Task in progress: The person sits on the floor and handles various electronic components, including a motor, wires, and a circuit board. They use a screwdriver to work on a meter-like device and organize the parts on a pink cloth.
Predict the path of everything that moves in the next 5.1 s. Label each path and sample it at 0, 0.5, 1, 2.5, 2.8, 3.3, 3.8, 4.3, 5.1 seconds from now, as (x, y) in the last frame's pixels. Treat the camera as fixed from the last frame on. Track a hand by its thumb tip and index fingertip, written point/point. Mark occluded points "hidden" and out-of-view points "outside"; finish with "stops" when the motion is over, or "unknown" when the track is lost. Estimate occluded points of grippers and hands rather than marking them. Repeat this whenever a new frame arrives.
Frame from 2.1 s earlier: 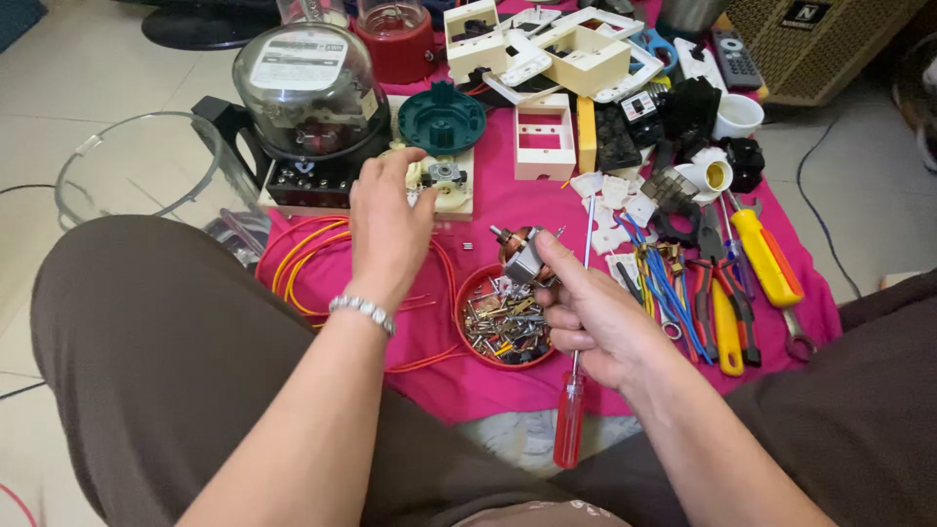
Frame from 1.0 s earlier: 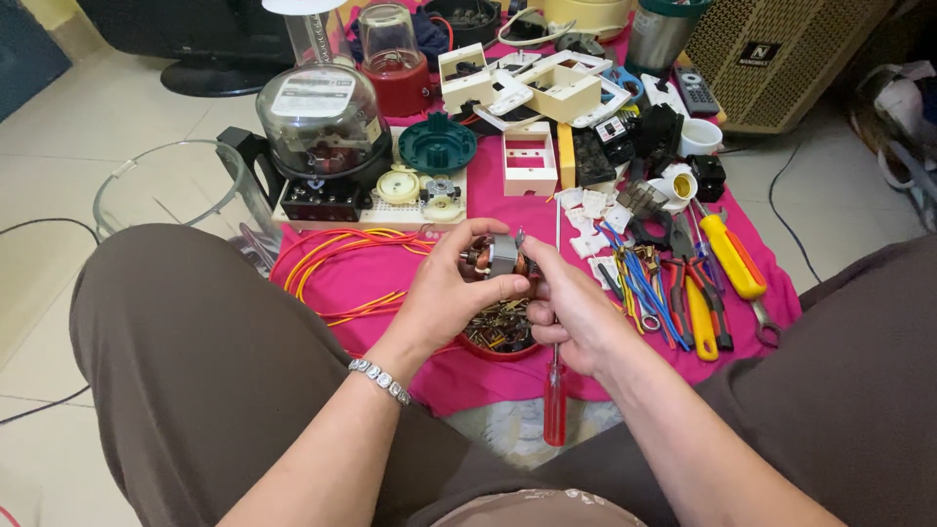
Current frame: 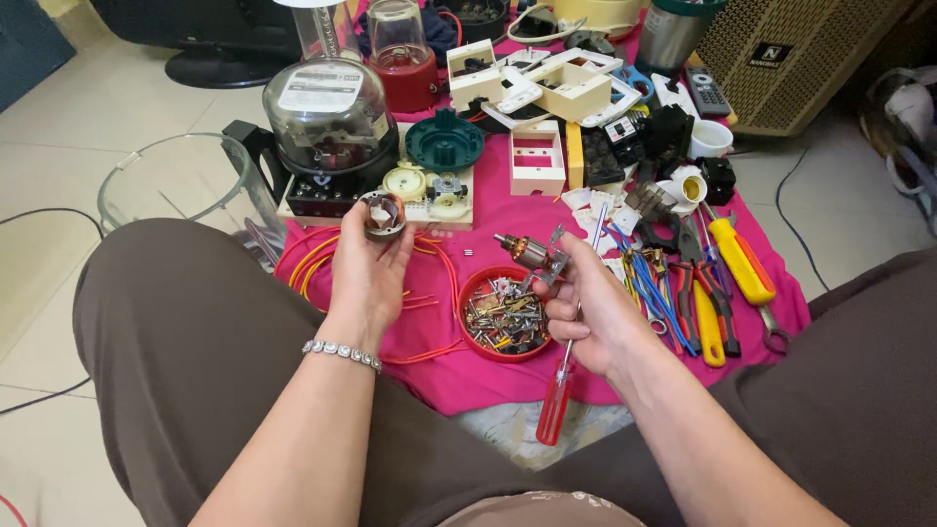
ring-shaped motor stator with copper coils: (384, 214) (380, 219) (391, 217) (492, 172) stops
motor rotor with metal end bracket: (531, 255) (533, 253) (534, 251) (571, 221) (568, 222) (581, 217) (549, 217) (442, 113) (455, 124)
red-handled screwdriver: (565, 367) (566, 367) (566, 363) (584, 328) (580, 326) (587, 321) (581, 312) (576, 288) (572, 289)
left hand: (361, 192)/(373, 205) (348, 199)/(361, 211) (360, 202)/(377, 212) (499, 192)/(472, 160) (501, 188)/(477, 148) (596, 252)/(593, 189) (552, 245)/(549, 200) (464, 122)/(441, 106) (440, 122)/(436, 106)
right hand: (564, 231)/(548, 266) (563, 226)/(549, 265) (565, 223)/(551, 263) (607, 198)/(582, 236) (602, 199)/(579, 236) (616, 198)/(601, 237) (574, 176)/(567, 215) (568, 174)/(551, 189) (568, 176)/(547, 192)

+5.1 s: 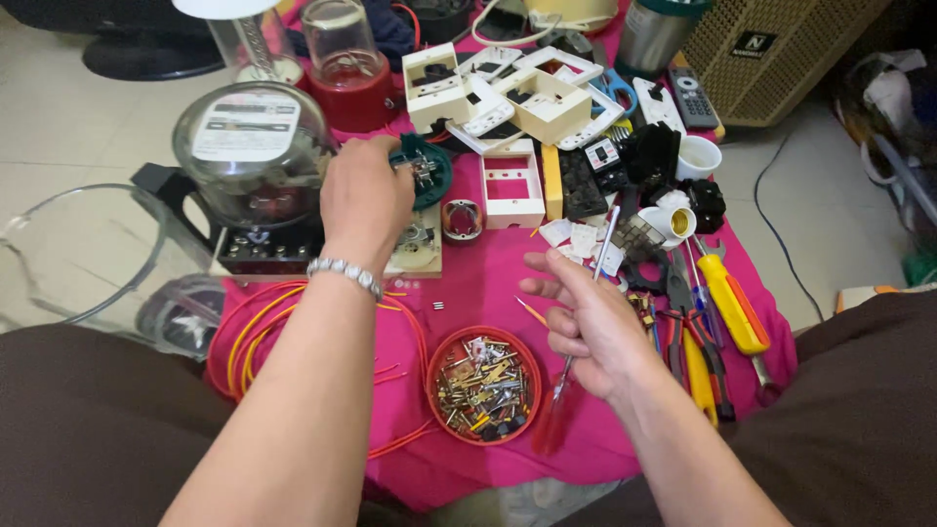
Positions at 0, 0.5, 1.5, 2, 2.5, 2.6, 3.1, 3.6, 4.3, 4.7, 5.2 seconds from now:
red-handled screwdriver: (562, 381) (578, 407) (553, 322) (538, 342) (527, 346) (524, 351) (512, 349) (502, 333) (508, 337) (518, 330) (540, 311)
left hand: (400, 171)/(396, 149) (566, 428)/(556, 409) (387, 298)/(354, 275) (374, 276)/(346, 238) (377, 270)/(347, 234) (381, 271)/(354, 235) (387, 275)/(365, 242) (387, 278)/(360, 245) stops
right hand: (554, 248)/(530, 256) (641, 259)/(579, 268) (527, 314)/(526, 323) (520, 355)/(518, 337) (514, 362)/(511, 346) (510, 366)/(508, 348) (503, 364)/(500, 348) (492, 343)/(490, 326) (496, 350)/(493, 333) (503, 342)/(502, 324) (535, 321)/(537, 306)

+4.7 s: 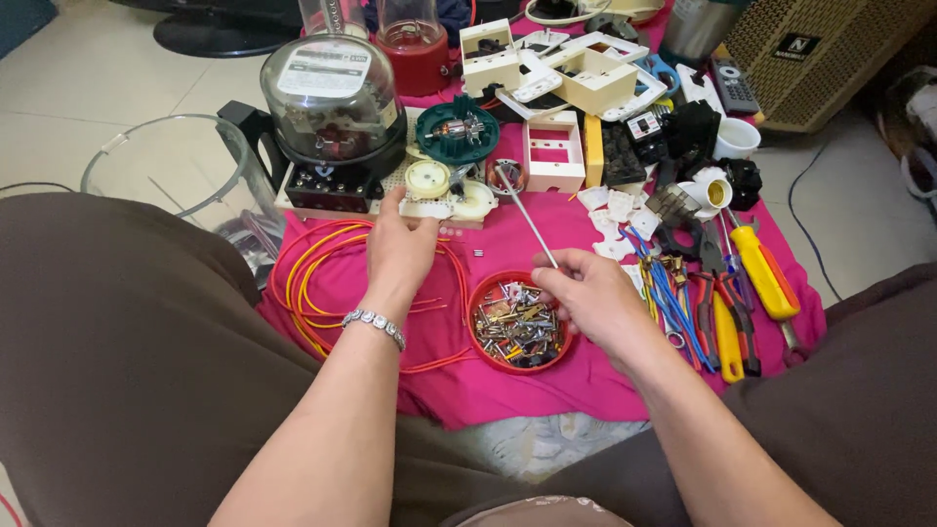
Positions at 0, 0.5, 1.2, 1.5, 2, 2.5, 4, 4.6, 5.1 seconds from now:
ring-shaped motor stator with copper coils: (507, 176) (507, 176) (507, 176) (507, 176) (507, 176) (507, 176) (516, 190) (388, 216) (406, 229)
red-handled screwdriver: (555, 265) (577, 254) (593, 247) (608, 233) (615, 235) (574, 276) (553, 310) stops
small metal motor bracket: (458, 183) (458, 183) (458, 183) (458, 183) (458, 183) (458, 183) (458, 183) (451, 182) (437, 190)
left hand: (429, 222)/(404, 191) (431, 224)/(405, 190) (430, 226)/(404, 192) (430, 228)/(404, 193) (431, 228)/(404, 194) (440, 228)/(411, 191) (444, 185)/(437, 183) (396, 207)/(381, 208) (395, 208)/(379, 224)
right hand: (539, 278)/(537, 267) (568, 265)/(569, 256) (579, 257)/(582, 253) (591, 241)/(588, 232) (596, 237)/(594, 228) (572, 289)/(575, 277) (516, 220)/(520, 203) (456, 176)/(473, 174) (440, 210)/(450, 208)

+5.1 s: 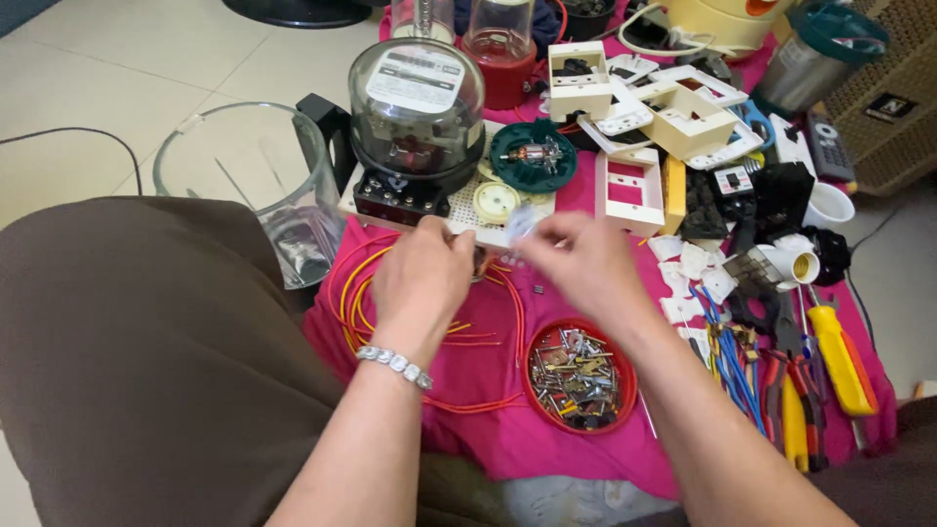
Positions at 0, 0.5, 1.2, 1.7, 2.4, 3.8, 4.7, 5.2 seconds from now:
ring-shaped motor stator with copper coils: (479, 261) hidden hidden hidden hidden (441, 295) (447, 279) (447, 280)
small metal motor bracket: (520, 227) (493, 318) (493, 318) (493, 318) (493, 318) (493, 318) (485, 317) (585, 271)
white plastic disc with centre hole: (541, 238) (539, 238) (521, 298) stops
cream round plastic gear housing: (496, 202) (496, 202) (496, 202) (495, 208) hidden (477, 258) stops
left hand: (470, 237)/(447, 248) (456, 245)/(428, 243) (475, 236)/(465, 230) (468, 227)/(463, 219) (492, 243)/(478, 228) (442, 252)/(431, 242) (461, 299)/(429, 276) (461, 297)/(424, 280)
right hand: (521, 250)/(528, 246) (559, 245)/(574, 237) (532, 241)/(537, 225) (488, 229)/(514, 202) (585, 173)/(582, 190) (656, 287)/(662, 286) (485, 337)/(487, 327) (584, 281)/(589, 277)

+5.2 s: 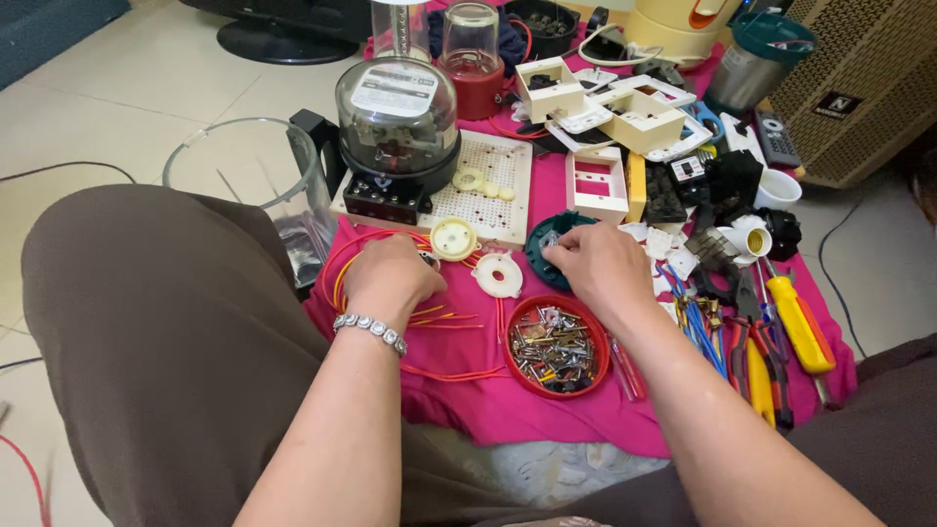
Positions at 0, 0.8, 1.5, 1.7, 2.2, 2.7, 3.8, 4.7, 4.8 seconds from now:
ring-shaped motor stator with copper coils: (427, 262) (516, 234) (585, 227) (586, 229) (595, 222) (585, 219) (584, 236) (592, 235) (596, 232)
left hand: (441, 275)/(407, 265) (525, 261)/(519, 212) (553, 289)/(555, 245) (555, 295)/(557, 248) (556, 300)/(556, 241) (519, 244)/(524, 227) (552, 266)/(568, 217) (569, 277)/(567, 224) (569, 277)/(568, 223)
right hand: (551, 255)/(557, 254) (556, 230)/(558, 225) (596, 212)/(606, 225) (598, 219)/(609, 225) (580, 225)/(606, 206) (580, 200)/(587, 182) (584, 240)/(607, 216) (567, 248)/(597, 218) (572, 246)/(612, 198)

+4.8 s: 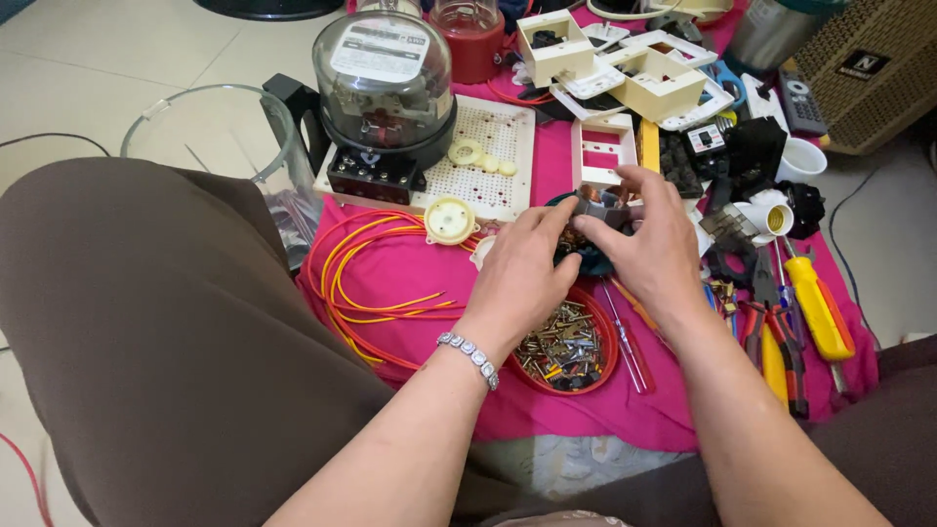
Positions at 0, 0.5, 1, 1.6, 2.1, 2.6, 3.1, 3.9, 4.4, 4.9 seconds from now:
small cream plastic gear: (508, 168) (508, 168) (508, 168) (508, 168) (506, 165) (512, 184) (519, 204) (518, 217) hidden hidden
small cream plastic gear: (490, 164) (490, 164) (490, 164) (490, 164) (490, 164) (483, 154) (483, 156) (458, 181) (436, 202) hidden
left hand: (573, 259)/(572, 200) (574, 264)/(574, 192) (572, 265)/(570, 199) (472, 200)/(472, 168) (433, 188)/(434, 172) (430, 186)/(435, 169) (427, 189)/(431, 171) (431, 180)/(431, 162) (389, 164)/(419, 173) (414, 184)/(419, 177)
right hand: (576, 225)/(622, 171) (572, 215)/(609, 182) (572, 217)/(608, 184) (563, 172)/(568, 162) (504, 165)/(509, 156) (484, 171)/(489, 151) (474, 172)/(484, 148) (510, 217)/(511, 205) (410, 171)/(432, 166) (459, 168)/(475, 154)

